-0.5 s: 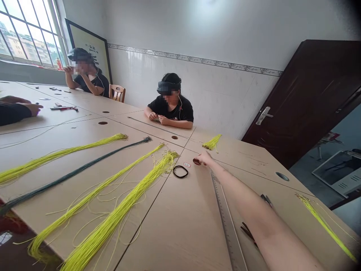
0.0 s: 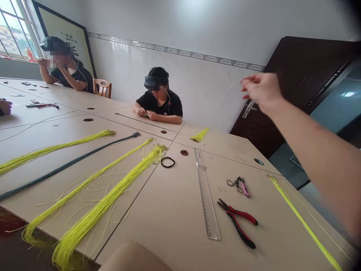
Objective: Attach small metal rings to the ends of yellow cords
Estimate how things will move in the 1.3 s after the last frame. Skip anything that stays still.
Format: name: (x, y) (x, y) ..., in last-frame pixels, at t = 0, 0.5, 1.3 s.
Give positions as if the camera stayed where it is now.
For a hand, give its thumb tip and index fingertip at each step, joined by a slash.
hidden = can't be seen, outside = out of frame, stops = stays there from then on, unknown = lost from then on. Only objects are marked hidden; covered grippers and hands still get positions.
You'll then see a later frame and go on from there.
right hand: (242, 80)/(239, 85) (277, 170)/(270, 172) (336, 198)/(313, 198)

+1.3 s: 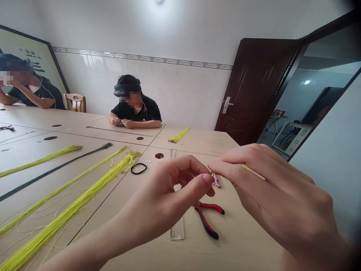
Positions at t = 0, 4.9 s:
clear plastic ruler: (176, 190) (171, 210)
right hand: (225, 174)/(214, 177) outside/(134, 270)

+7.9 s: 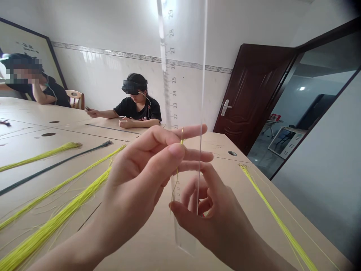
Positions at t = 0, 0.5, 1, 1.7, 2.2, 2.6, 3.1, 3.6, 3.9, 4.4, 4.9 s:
clear plastic ruler: (184, 117) (243, 124) (300, 200) (300, 215) (302, 218) (306, 218) (305, 219) (304, 219) (304, 218) (301, 214) (301, 212)
single yellow cord: (181, 144) (189, 152) (199, 161) (217, 173) (224, 186) (227, 189) (229, 193) (229, 194) (229, 193) (226, 188) (223, 182)
small metal hook ring: (182, 133) (190, 139) (199, 150) (216, 163) (224, 176) (226, 177) (228, 180) (229, 181) (229, 180) (227, 177) (224, 171)
left hand: (179, 138)/(186, 154) (192, 149)/(191, 165) (195, 159)/(200, 173) (215, 175)/(221, 190) (219, 186)/(222, 203) (222, 189)/(226, 204) (223, 196)/(226, 208) (221, 197)/(226, 210) (225, 197)/(228, 211) (223, 193)/(224, 210) (219, 184)/(225, 204)
right hand: (175, 204)/(179, 169) (183, 194)/(193, 220) (266, 181)/(253, 177) (297, 219)/(300, 217) (295, 220)/(297, 216) unknown

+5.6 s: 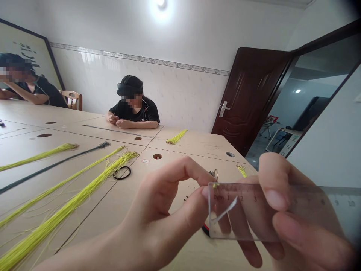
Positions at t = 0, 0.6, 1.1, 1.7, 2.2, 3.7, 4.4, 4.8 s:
clear plastic ruler: hidden hidden hidden hidden hidden hidden (184, 188) (180, 204)
single yellow cord: (214, 186) (215, 186) (215, 185) (215, 184) (215, 184) (192, 157) (155, 153) (146, 151)
small metal hook ring: (215, 175) (216, 175) (216, 174) (216, 174) (216, 174) (192, 146) (151, 137) (142, 134)
left hand: (213, 187)/(212, 207) (214, 184)/(213, 204) (213, 187)/(213, 205) (209, 188)/(210, 203) (211, 188)/(213, 202) (191, 157)/(199, 166) (155, 149)/(165, 160) (151, 146)/(154, 161)
right hand: (281, 218)/(276, 210) (279, 223)/(285, 218) (280, 222)/(279, 212) (278, 215)/(282, 213) (276, 216)/(278, 210) (263, 161)/(250, 204) (191, 209)/(203, 229) (180, 211)/(191, 228)

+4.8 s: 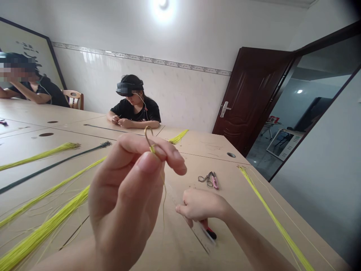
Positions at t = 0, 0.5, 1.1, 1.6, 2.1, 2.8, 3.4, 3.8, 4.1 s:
clear plastic ruler: (182, 205) (176, 217) (176, 213) stops
single yellow cord: (153, 151) (158, 151) (210, 172) (221, 191) (219, 192) (221, 192) hidden hidden hidden
small metal hook ring: (148, 135) (154, 135) (211, 163) (221, 182) hidden hidden hidden hidden hidden
left hand: (157, 146)/(161, 162) (157, 148)/(165, 163) (209, 172)/(211, 193) (220, 190)/(219, 209) (221, 191)/(214, 210) (219, 188)/(214, 208) (223, 193)/(215, 211) (228, 198)/(219, 216) (225, 199)/(216, 218)
right hand: (181, 211)/(193, 228) (176, 240)/(192, 239) (196, 168)/(201, 189) (221, 170)/(212, 184) (217, 177)/(216, 191) (219, 177)/(216, 190) (221, 178)/(216, 188) (217, 179)/(217, 192) (218, 181)/(217, 193)

